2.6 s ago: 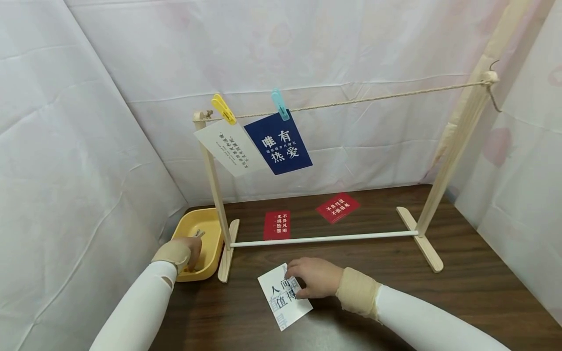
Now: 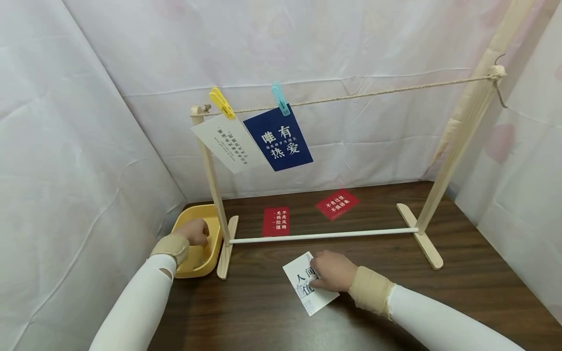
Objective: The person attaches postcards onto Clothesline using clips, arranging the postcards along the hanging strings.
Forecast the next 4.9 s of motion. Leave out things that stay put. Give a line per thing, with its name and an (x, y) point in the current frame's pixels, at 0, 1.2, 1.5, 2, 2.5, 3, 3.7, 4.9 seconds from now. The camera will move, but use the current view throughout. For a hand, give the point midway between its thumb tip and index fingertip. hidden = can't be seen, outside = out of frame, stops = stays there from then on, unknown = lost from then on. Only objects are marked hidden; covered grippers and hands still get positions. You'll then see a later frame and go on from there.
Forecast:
white postcard with large black characters: (311, 283) (314, 281) (316, 281) (317, 278) (317, 269) (314, 255) (309, 237) (312, 209)
yellow clothespin: hidden (196, 221) (198, 221) (194, 218) (194, 212) (197, 206) (206, 206) (235, 188)
left hand: (202, 242) (194, 225) (192, 222) (187, 220) (188, 214) (191, 209) (199, 208) (229, 190)
right hand: (314, 284) (308, 282) (312, 280) (311, 274) (307, 256) (314, 244) (312, 235) (318, 206)

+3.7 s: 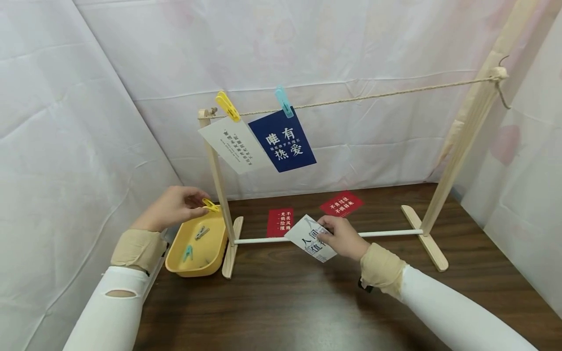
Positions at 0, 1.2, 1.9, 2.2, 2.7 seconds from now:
white postcard with large black characters: (313, 238) (315, 209) (316, 198) (317, 195) (319, 188)
yellow clothespin: (212, 206) (240, 188) (257, 178) (261, 172) (270, 166)
left hand: (205, 208) (235, 190) (253, 179) (257, 174) (266, 166)
right hand: (316, 236) (322, 207) (325, 197) (326, 194) (329, 187)

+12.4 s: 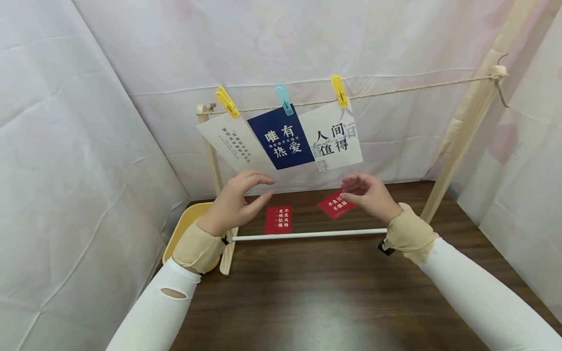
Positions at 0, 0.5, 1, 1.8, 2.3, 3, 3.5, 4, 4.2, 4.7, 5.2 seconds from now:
red postcard with white characters: (338, 203) (338, 203) (338, 203) (338, 203) (339, 203) (338, 203) (329, 210) stops
left hand: (270, 190) (247, 195) (219, 202) (203, 213) (199, 215) (200, 231) (200, 237) (205, 233) stops
right hand: (342, 190) (339, 196) (333, 203) (332, 213) (332, 217) (333, 223) (339, 225) (330, 219) (329, 222) (337, 222) (339, 222)

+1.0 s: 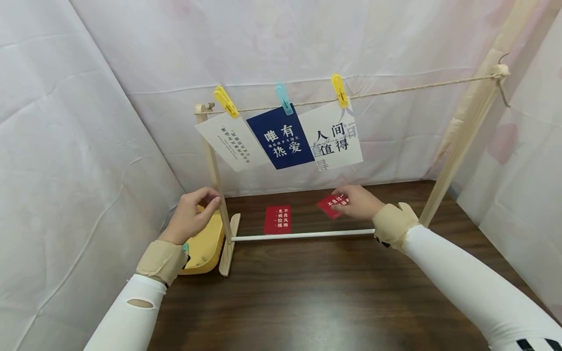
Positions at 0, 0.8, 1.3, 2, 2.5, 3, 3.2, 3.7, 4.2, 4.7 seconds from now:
red postcard with white characters: (338, 203) (338, 203) (339, 202) (337, 203) (329, 210) (331, 211) (330, 211) (332, 213) stops
left hand: (218, 202) (202, 213) (199, 215) (199, 231) (199, 237) (204, 233) stops
right hand: (333, 203) (332, 213) (332, 217) (332, 222) (338, 225) (330, 219) (329, 222) (336, 221) (338, 221) (341, 223)

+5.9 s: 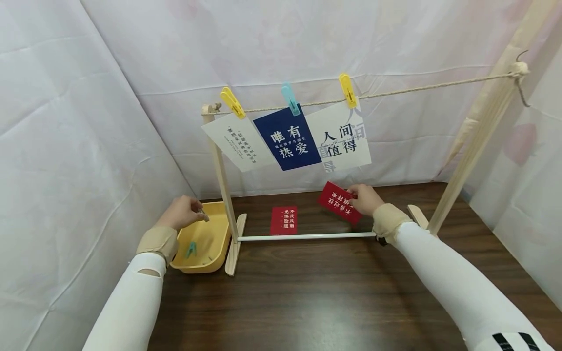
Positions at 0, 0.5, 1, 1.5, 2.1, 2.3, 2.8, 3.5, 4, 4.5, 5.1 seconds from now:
red postcard with white characters: (341, 204) (341, 202) (344, 202) (347, 200) (351, 195) (353, 193) (360, 185) (374, 177) (384, 170) (394, 162) (402, 152)
gray clothespin: (202, 214) (204, 214) (204, 213) (206, 211) (209, 204) (216, 202) (230, 201) (251, 194) (265, 193) (278, 186) (290, 172)
left hand: (201, 215) (203, 215) (201, 211) (200, 212) (205, 204) (212, 203) (226, 202) (246, 195) (262, 194) (276, 186) (288, 173)
right hand: (349, 198) (349, 201) (354, 202) (358, 202) (362, 198) (364, 196) (372, 188) (385, 180) (394, 173) (405, 166) (416, 157)

